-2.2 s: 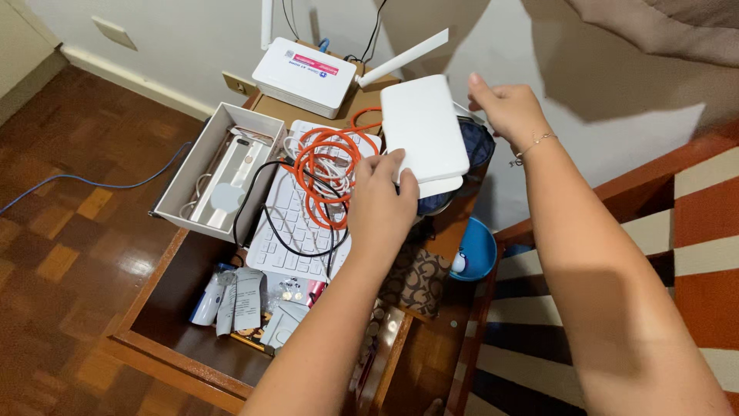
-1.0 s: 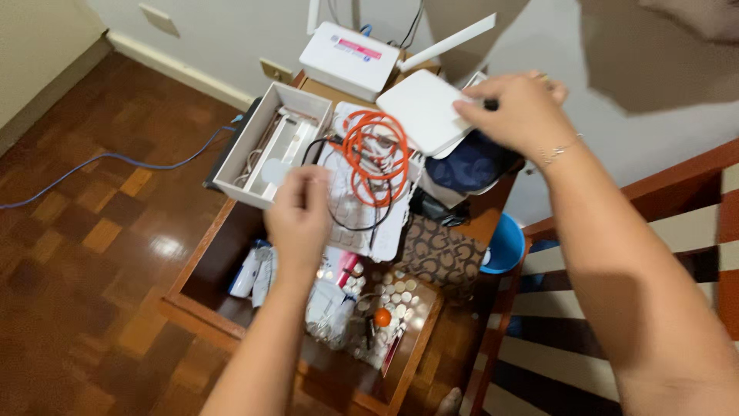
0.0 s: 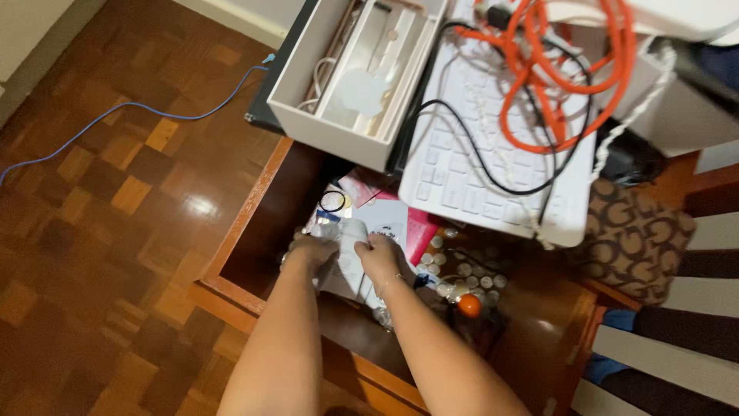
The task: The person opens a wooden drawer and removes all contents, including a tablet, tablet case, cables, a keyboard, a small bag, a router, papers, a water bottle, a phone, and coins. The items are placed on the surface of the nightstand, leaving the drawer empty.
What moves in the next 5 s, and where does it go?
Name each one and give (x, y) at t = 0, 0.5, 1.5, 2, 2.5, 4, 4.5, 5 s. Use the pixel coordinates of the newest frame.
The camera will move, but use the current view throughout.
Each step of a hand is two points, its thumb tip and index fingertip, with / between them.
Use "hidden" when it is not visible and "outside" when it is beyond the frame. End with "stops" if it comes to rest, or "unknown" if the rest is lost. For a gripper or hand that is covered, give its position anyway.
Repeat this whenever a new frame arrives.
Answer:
white nebulizer with papers: (341, 254) (353, 260) (247, 314) outside (376, 35) outside (359, 19) (400, 21)
left hand: (335, 246)/(294, 236) (364, 245)/(351, 261) (277, 260)/(280, 250) outside outside (418, 3)/outside (367, 22)/outside (401, 59)/(373, 37)
right hand: (355, 242)/(359, 248) (359, 247)/(387, 237) (275, 273)/(261, 262) outside (398, 43)/(418, 0) outside (406, 45)/(403, 48) outside

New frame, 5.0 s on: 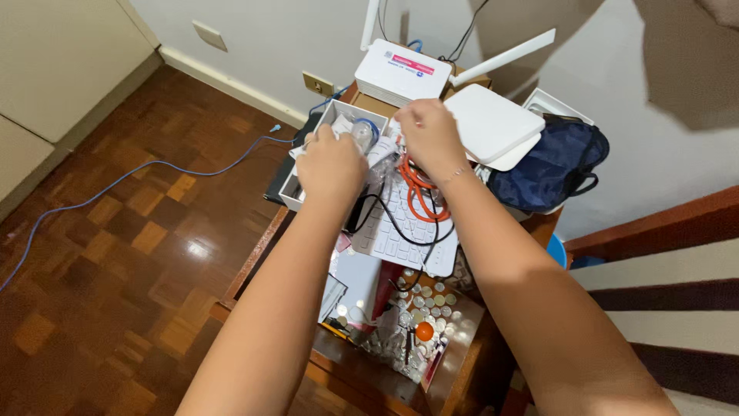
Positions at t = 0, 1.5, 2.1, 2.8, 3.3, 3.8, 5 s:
white nebulizer with papers: (356, 144) (338, 153) stops
red folder with white paper: (360, 289) (367, 281) (366, 281) (380, 365) (434, 222) (425, 183) (428, 183)
black phone with pink packet: hidden (352, 223) (345, 225) (329, 305) (343, 194) (419, 161) (414, 175)
left hand: (360, 160)/(343, 147) (347, 228)/(320, 219) (342, 229)/(329, 228) (318, 307)/(317, 306) (331, 209)/(336, 208) (415, 180)/(376, 155) (354, 272)/(348, 269)
right hand: (402, 114)/(397, 120) (383, 278)/(407, 280) (372, 284)/(376, 279) (385, 341)/(375, 314) (464, 211)/(465, 182) (465, 163)/(468, 158) (421, 328)/(413, 331)

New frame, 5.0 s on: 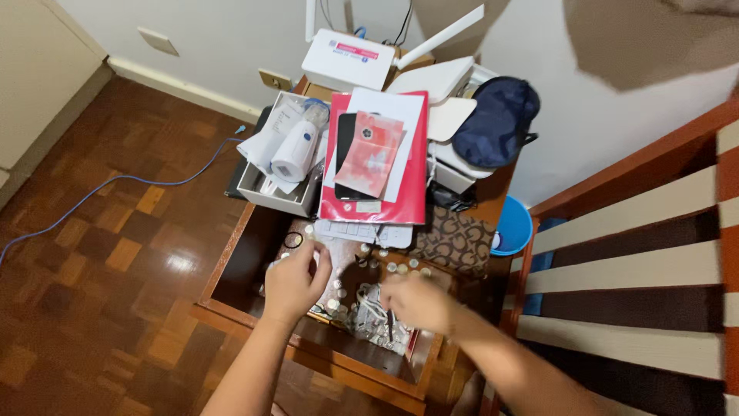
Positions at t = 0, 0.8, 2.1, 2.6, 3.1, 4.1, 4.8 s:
clear plastic nebulizer mask: (374, 314) (360, 316) (424, 62) (397, 124) (396, 130) (405, 130) (405, 130)
folded printed leaflet: (276, 277) (276, 277) (276, 277) (276, 277) (276, 277) (276, 277) (292, 276)
left hand: (325, 256)/(319, 255) (327, 305)/(316, 305) (311, 159)/(339, 159) (339, 192)/(327, 167) (315, 202)/(321, 196) (273, 262)/(269, 259) (270, 285)/(267, 278)
right hand: (395, 301)/(388, 304) (379, 335)/(364, 311) (409, 104)/(419, 46) (389, 158)/(412, 94) (385, 156)/(407, 97) (373, 305)/(369, 302) (313, 284)/(318, 282)

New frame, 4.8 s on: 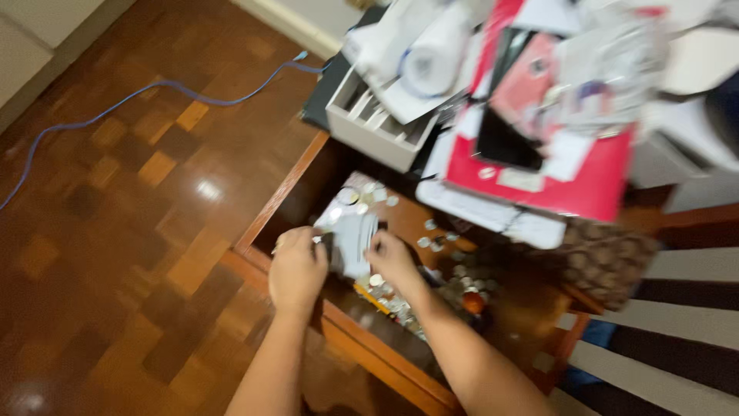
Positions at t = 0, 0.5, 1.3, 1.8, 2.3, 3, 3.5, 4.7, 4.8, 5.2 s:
folded printed leaflet: (356, 243) (602, 38) (518, 80) stops
yellow pencil: (372, 298) (372, 298) (372, 298) (372, 298) (372, 298) (359, 289) (371, 294) (457, 79) stops
pink and green sachets: hidden hidden (462, 225) (432, 184) (387, 206) (420, 252) stops
left hand: (318, 244)/(317, 234) (331, 251)/(325, 247) (339, 252)/(326, 250) (343, 255)/(333, 254) (342, 254)/(331, 253) (345, 257)/(333, 258) (339, 253)/(327, 253) (338, 251)/(330, 251) (338, 252)/(329, 252) (332, 251)/(322, 249)
right hand: (362, 252)/(368, 251) (612, 79)/(627, 84) (402, 267)/(403, 267) (420, 194)/(438, 166) (379, 212)/(385, 189) (376, 298)/(378, 297) (412, 307)/(400, 293) (489, 107)/(479, 104) (441, 236)/(435, 242) (460, 252)/(453, 255)

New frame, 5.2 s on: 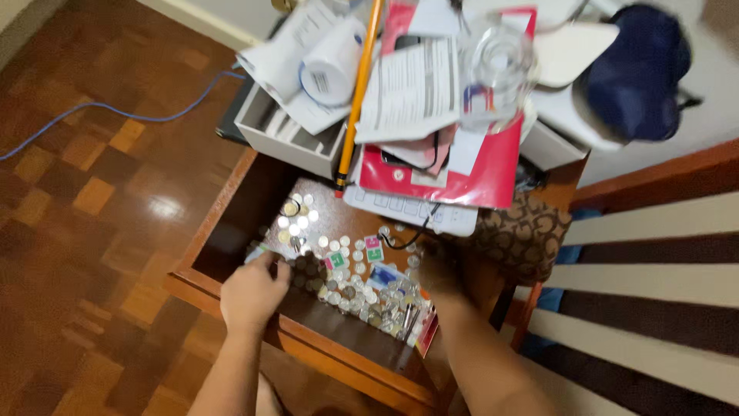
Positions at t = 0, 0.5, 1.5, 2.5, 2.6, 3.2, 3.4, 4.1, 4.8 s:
yellow pencil: (360, 90) (360, 90) (345, 221) (539, 109) (558, 91) (541, 83) (580, 78) outside (576, 150)
navy eye mask with white device: (633, 75) (633, 75) (633, 75) (633, 75) (620, 66) (641, 54) outside outside (579, 149)
left hand: (283, 261)/(275, 260) (287, 263)/(277, 262) (327, 230)/(321, 227) (509, 103)/(462, 141) (549, 86)/(507, 112) (543, 73)/(499, 105) (558, 106)/(523, 104) outside/(467, 0) (566, 189)/(546, 191)
right hand: (415, 243)/(409, 247) (396, 301)/(398, 282) (456, 262)/(459, 259) (532, 171)/(578, 99) (539, 152)/(577, 70) (665, 75)/(685, 27) outside outside (589, 156)/(595, 157)

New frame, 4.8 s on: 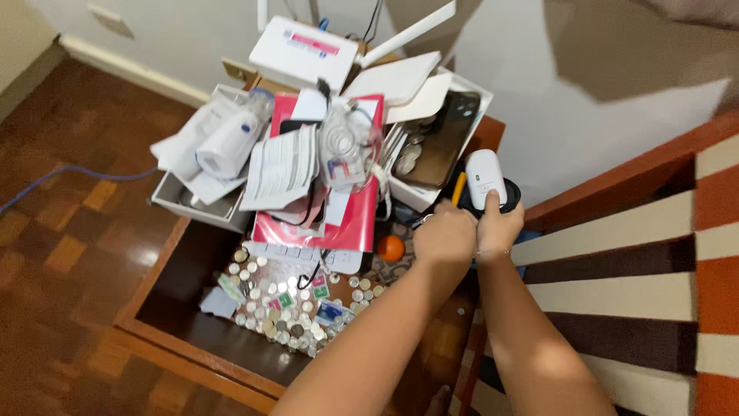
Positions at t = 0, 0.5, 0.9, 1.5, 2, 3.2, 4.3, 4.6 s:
yellow pencil: (457, 192) (454, 201) (451, 209) (446, 220) (446, 220) (446, 220) hidden hidden
navy eye mask with white device: (488, 185) (467, 176) (471, 190) (470, 208) (470, 208) (470, 208) hidden hidden
small blue packet: (330, 312) (330, 312) (330, 312) (339, 311) (345, 310) (309, 297) (331, 338) (394, 254)
metal nail clipper: (352, 355) (352, 355) (352, 355) (352, 355) hidden hidden (447, 165) hidden
left hand: (465, 223)/(453, 225) (464, 199)/(458, 196) (459, 209)/(458, 194) (309, 337)/(326, 330) (324, 325)/(332, 307) (297, 314)/(289, 315) (313, 354)/(315, 349) (376, 275)/(388, 272)
right hand: (494, 191)/(504, 190) (485, 185)/(465, 208) (502, 194)/(508, 193) (386, 318)/(380, 307) (365, 326)/(365, 321) (353, 374)/(357, 370) (441, 167)/(439, 170) (436, 169)/(433, 184)

